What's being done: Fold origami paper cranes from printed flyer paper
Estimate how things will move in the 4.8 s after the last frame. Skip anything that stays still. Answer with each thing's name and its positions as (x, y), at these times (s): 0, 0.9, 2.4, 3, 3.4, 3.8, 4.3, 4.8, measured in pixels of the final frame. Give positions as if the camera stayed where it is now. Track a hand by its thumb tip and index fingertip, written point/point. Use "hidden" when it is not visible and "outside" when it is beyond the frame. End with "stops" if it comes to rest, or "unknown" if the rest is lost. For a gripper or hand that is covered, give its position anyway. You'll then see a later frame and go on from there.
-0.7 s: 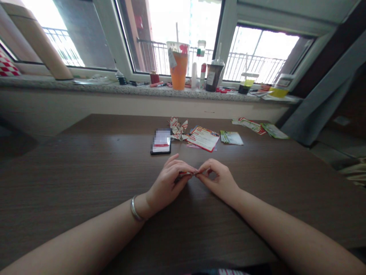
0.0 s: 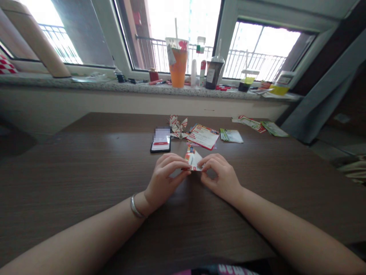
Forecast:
left hand: (190, 171)/(191, 169) (190, 172)/(194, 169) (190, 174)/(189, 176) (191, 177)/(192, 180) (191, 176)/(191, 180) (190, 176)/(190, 180) (191, 176)/(192, 178) (183, 164)/(183, 159)

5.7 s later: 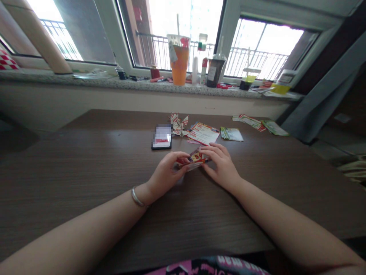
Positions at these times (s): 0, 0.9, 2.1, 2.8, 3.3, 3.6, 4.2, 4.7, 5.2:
folded printed flyer paper: (194, 160) (194, 166) (194, 165) (193, 162) (193, 162) (193, 163) (196, 163) (197, 170) (196, 174)
left hand: (188, 167)/(189, 157) (191, 175)/(196, 175) (194, 193)/(205, 179) (194, 193)/(203, 178) (194, 188)/(199, 171) (194, 187)/(199, 170) (196, 192)/(201, 167) (194, 182)/(200, 160) (194, 186)/(199, 158)
right hand: (204, 163)/(199, 154) (202, 175)/(198, 173) (207, 161)/(208, 158) (207, 160)/(209, 160) (209, 160)/(209, 161) (208, 159)/(208, 156) (207, 157)/(211, 154) (205, 158)/(207, 155) (204, 166)/(202, 163)

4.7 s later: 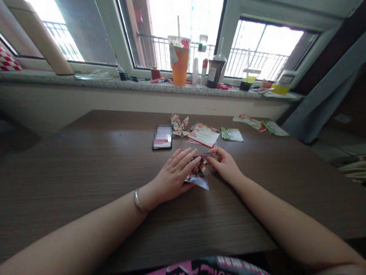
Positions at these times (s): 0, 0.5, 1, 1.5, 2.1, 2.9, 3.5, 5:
left hand: (194, 181)/(201, 160) (194, 185)/(199, 157) (194, 186)/(199, 158) (192, 182)/(200, 159) (192, 173)/(194, 158) (193, 172)/(192, 165) (192, 173)/(195, 165) (190, 167)/(192, 165)
right hand: (206, 158)/(207, 155) (205, 166)/(202, 163) (205, 165)/(204, 164) (207, 162)/(207, 165) (206, 164)/(202, 159) (200, 173)/(197, 164) (201, 171)/(197, 167) (202, 166)/(200, 164)

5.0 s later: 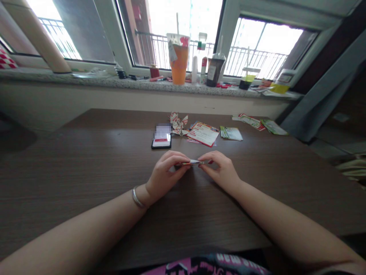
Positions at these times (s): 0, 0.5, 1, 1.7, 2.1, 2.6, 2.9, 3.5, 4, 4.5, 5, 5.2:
left hand: (189, 165)/(190, 163) (188, 166)/(188, 166) (188, 165)/(189, 164) (187, 164)/(189, 166) (187, 164)/(189, 165) (186, 165)/(188, 166) (185, 165)/(188, 165) (187, 167)/(189, 167) (191, 171)/(192, 172) (191, 171)/(190, 173) (191, 173)/(190, 175) (191, 172)/(190, 176)
right hand: (200, 165)/(199, 162) (199, 165)/(198, 163) (199, 165)/(200, 165) (200, 164)/(200, 163) (200, 164)/(202, 165) (201, 165)/(202, 167) (202, 165)/(201, 166) (204, 164)/(203, 166) (198, 172)/(198, 172) (199, 170)/(197, 173) stops

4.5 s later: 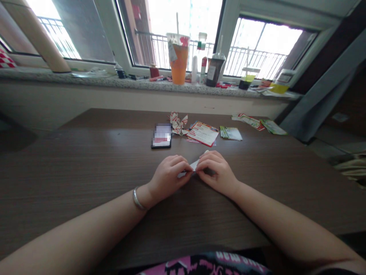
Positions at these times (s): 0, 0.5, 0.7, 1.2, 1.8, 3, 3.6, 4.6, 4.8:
right hand: (198, 170)/(197, 173) (197, 172)/(196, 174) (198, 172)/(196, 175) (201, 169)/(199, 172) (204, 168)/(201, 170) (203, 166)/(201, 165) (198, 173)/(196, 174) (203, 166)/(200, 167) (204, 166)/(201, 167)

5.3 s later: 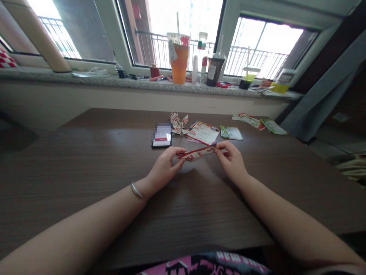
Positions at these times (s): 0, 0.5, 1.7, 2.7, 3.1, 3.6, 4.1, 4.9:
folded printed flyer paper: (196, 154) (197, 151) (198, 159) (197, 162) (195, 156) (196, 149) stops
left hand: (185, 159)/(187, 153) (184, 156)/(182, 149) (191, 175)/(200, 165) (192, 176)/(192, 164) (190, 170)/(190, 155) (188, 159)/(189, 153) (185, 157)/(185, 161) (188, 158)/(187, 161)
right hand: (215, 150)/(214, 151) (212, 150)/(215, 150) (203, 157)/(203, 151) (200, 164)/(199, 150) (202, 162)/(201, 154) (204, 156)/(204, 154) (204, 155)/(204, 155) (203, 153)/(206, 151)

